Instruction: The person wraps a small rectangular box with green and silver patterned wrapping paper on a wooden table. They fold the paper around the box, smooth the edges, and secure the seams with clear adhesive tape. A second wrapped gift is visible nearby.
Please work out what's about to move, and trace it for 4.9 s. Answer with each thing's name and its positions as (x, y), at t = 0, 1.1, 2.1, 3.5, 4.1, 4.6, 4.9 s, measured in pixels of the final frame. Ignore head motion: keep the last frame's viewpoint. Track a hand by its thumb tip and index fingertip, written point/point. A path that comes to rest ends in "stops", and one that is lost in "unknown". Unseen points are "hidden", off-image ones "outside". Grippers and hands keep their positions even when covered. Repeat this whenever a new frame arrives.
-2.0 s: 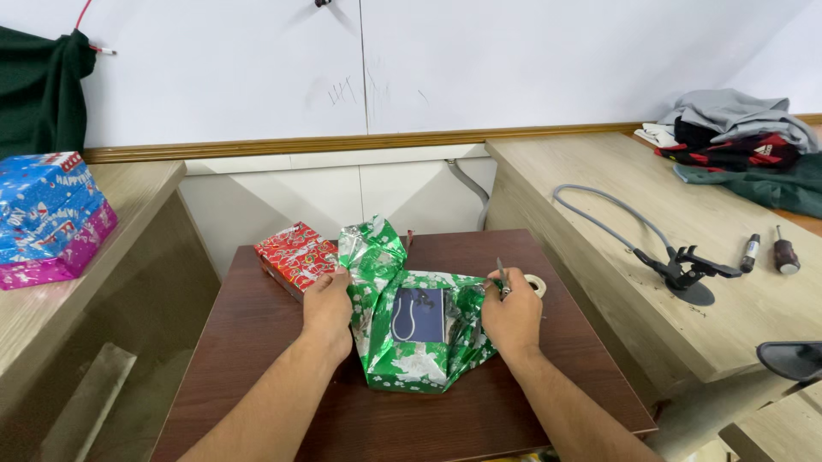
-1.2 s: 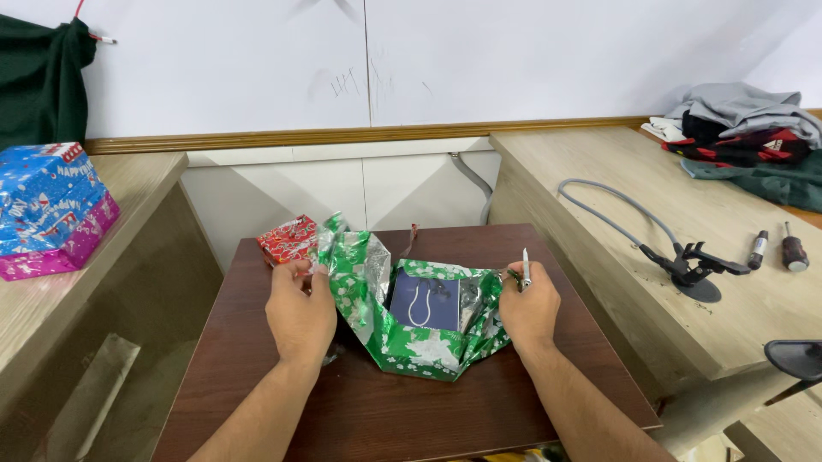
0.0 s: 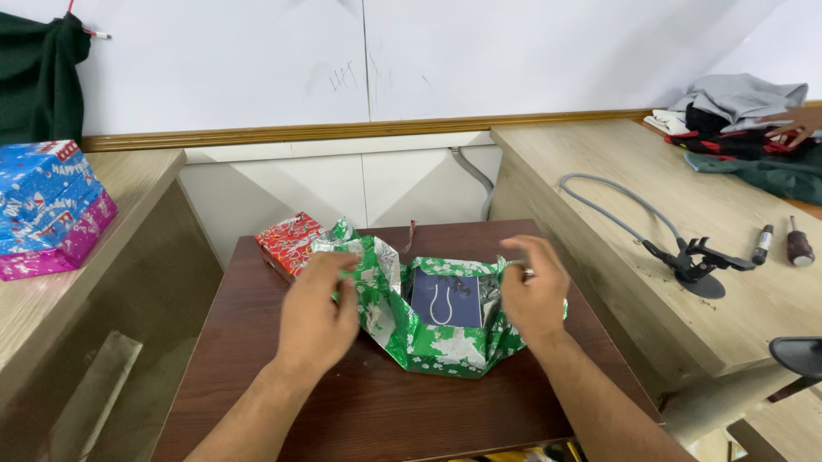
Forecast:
green and silver wrapping paper: (424, 312) (412, 296) (403, 289) stops
small silver and black cutter: (528, 269) (441, 274) (487, 285) (474, 302) (468, 307) hidden hidden
left hand: (349, 283)/(355, 260) (333, 335)/(325, 325) (421, 347)/(424, 289) (422, 344)/(413, 283) (425, 342)/(417, 286) (420, 319)/(413, 287) (418, 319)/(410, 290)
right hand: (518, 267)/(509, 245) (436, 275)/(428, 266) (474, 288)/(483, 289) (461, 312)/(458, 306) (454, 309)/(455, 306) stops

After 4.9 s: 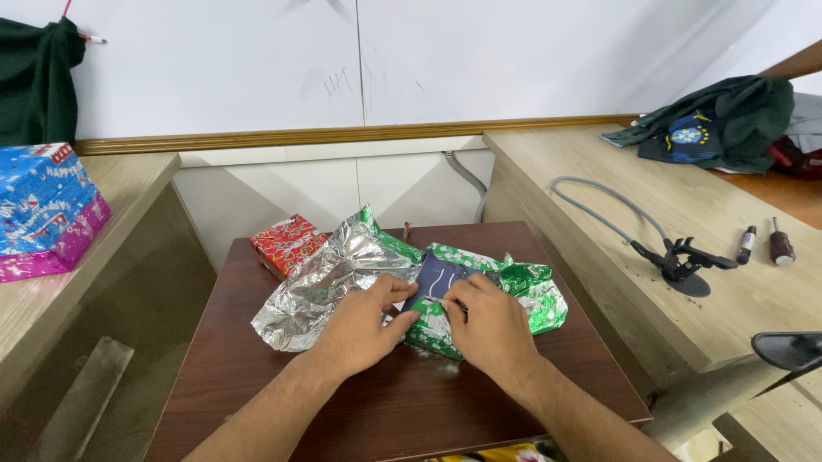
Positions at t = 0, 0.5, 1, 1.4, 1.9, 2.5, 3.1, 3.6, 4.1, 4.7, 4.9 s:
small silver and black cutter: hidden hidden (468, 297) (463, 298) hidden hidden (462, 301) (448, 296) (454, 300) (463, 280) (459, 279)
left hand: (412, 317)/(404, 288) (413, 317)/(402, 289) (414, 319)/(400, 293) (413, 317)/(399, 292) (413, 316)/(399, 292) (414, 320)/(400, 294) (414, 320)/(398, 297) (420, 313)/(409, 275) (422, 307)/(422, 301) (421, 302)/(422, 296) (420, 301)/(423, 296)
right hand: (445, 303)/(451, 303) (451, 300)/(454, 300) (456, 309)/(456, 306) (447, 303)/(448, 299) (445, 300)/(448, 298) (452, 293)/(456, 293) (447, 306)/(454, 306) (437, 300)/(439, 295) (440, 304)/(443, 298) (438, 302)/(454, 279) (431, 311)/(454, 279)

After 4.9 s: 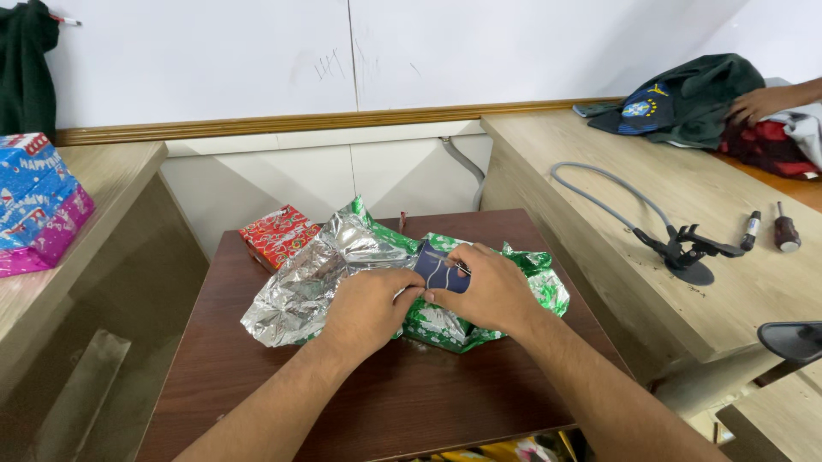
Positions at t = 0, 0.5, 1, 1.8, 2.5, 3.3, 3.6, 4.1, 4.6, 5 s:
left hand: (418, 290)/(420, 285) (407, 290)/(407, 286) (378, 278)/(377, 270) (398, 306)/(399, 301) (409, 271)/(406, 272) (432, 271)/(418, 277) (434, 274)/(422, 279) (420, 267)/(400, 258) (419, 283)/(419, 262) (427, 277)/(433, 259)
right hand: (429, 301)/(452, 267) (428, 304)/(453, 268) (428, 299)/(453, 265) (436, 266)/(417, 251) (438, 273)/(437, 256) (441, 279)/(448, 260) (446, 283)/(452, 265) (451, 282)/(452, 268) (451, 280)/(444, 263) (447, 277)/(445, 265)

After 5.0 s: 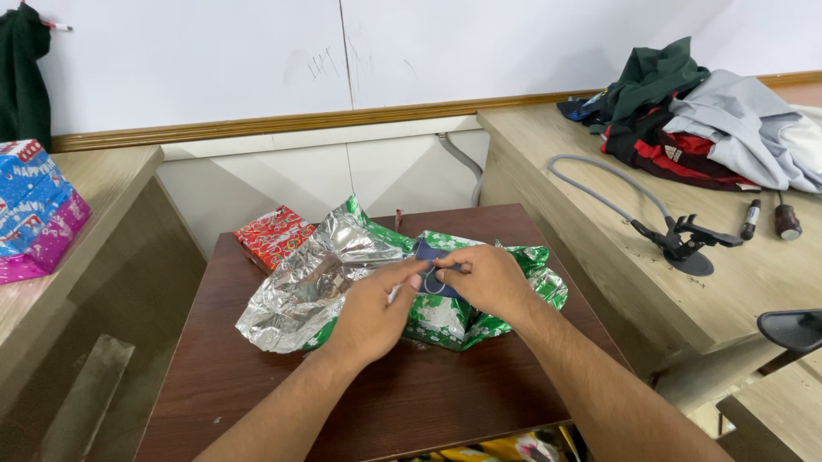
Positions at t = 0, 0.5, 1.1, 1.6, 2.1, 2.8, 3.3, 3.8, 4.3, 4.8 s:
small dark blue box: (437, 277) (437, 279) (439, 277) (442, 277) (441, 277) (442, 276) (443, 275) (444, 275) (443, 273) (427, 263)
small silver and black cutter: hidden hidden hidden hidden hidden hidden (494, 285) (488, 253) (494, 261) (492, 274)
left hand: (419, 279)/(425, 261) (429, 306)/(416, 269) (428, 306)/(410, 263) (425, 303)/(410, 262) (422, 300)/(409, 262) (420, 299)/(407, 260) (421, 298)/(407, 260) (430, 297)/(417, 270) (442, 332)/(419, 269) (411, 312)/(398, 263)
right hand: (441, 278)/(438, 266) (444, 275)/(437, 267) (453, 272)/(438, 266) (467, 262)/(469, 246) (461, 261)/(458, 256) (468, 261)/(466, 259) (485, 289)/(490, 275) (487, 259)/(486, 250) (482, 261)/(476, 254) (478, 282)/(481, 274)

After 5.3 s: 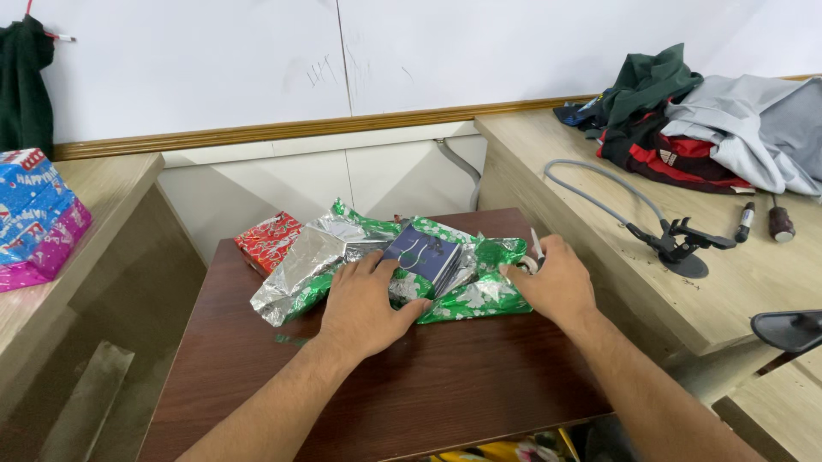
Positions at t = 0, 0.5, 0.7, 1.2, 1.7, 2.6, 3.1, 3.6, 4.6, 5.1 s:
green and silver wrapping paper: (398, 271) (402, 270) (400, 268) (398, 268) (399, 267) (418, 281) (415, 284) (415, 275) stops
small silver and black cutter: (536, 246) (527, 261) (534, 252) (529, 254) (510, 247) (500, 278) (445, 270) (423, 280) (483, 249) hidden
left hand: (425, 307)/(392, 260) (414, 300)/(389, 259) (402, 294)/(382, 255) (398, 291)/(378, 255) (399, 293)/(380, 255) (365, 282)/(361, 251) (320, 263)/(330, 254) (328, 252)/(340, 238) (392, 307)/(380, 268) (390, 315)/(378, 272)
right hand: (504, 269)/(538, 254) (503, 264)/(519, 272) (524, 254)/(528, 258) (511, 273)/(518, 259) (496, 276)/(498, 251) (466, 296)/(474, 268) (416, 284)/(419, 254) (412, 292)/(412, 271) (467, 244)/(469, 227) (497, 264)/(506, 244)

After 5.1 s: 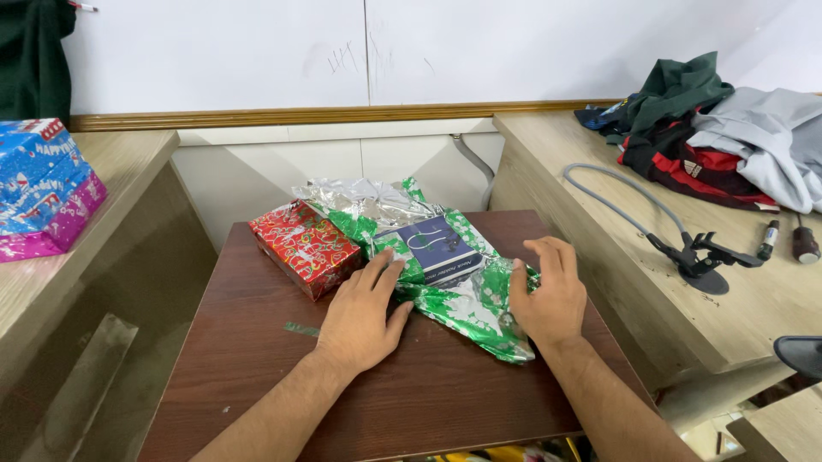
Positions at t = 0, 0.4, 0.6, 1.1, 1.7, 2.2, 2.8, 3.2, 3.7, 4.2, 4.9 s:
green and silver wrapping paper: (434, 269) (431, 272) (430, 274) (429, 269) (429, 270) (430, 264) (421, 251) stops
small silver and black cutter: hidden hidden hidden (540, 291) (459, 266) (440, 259) (428, 247) (427, 245) (428, 247) (435, 256) (435, 257)
left hand: (406, 307)/(396, 262) (407, 306)/(398, 259) (409, 300)/(389, 248) (407, 293)/(389, 251) (399, 300)/(383, 245) (392, 300)/(393, 262) (399, 307)/(404, 291) (409, 324)/(427, 299) (409, 329)/(428, 299) (419, 318)/(399, 313) (406, 298)/(382, 312)
right hand: (518, 263)/(529, 244) (514, 269)/(531, 246) (507, 276)/(522, 253) (516, 276)/(531, 257) (446, 279)/(444, 256) (426, 272)/(434, 255) (413, 258)/(429, 255) (417, 256)/(430, 256) (418, 258)/(431, 255) (419, 258)/(430, 259) (419, 259)/(430, 263)

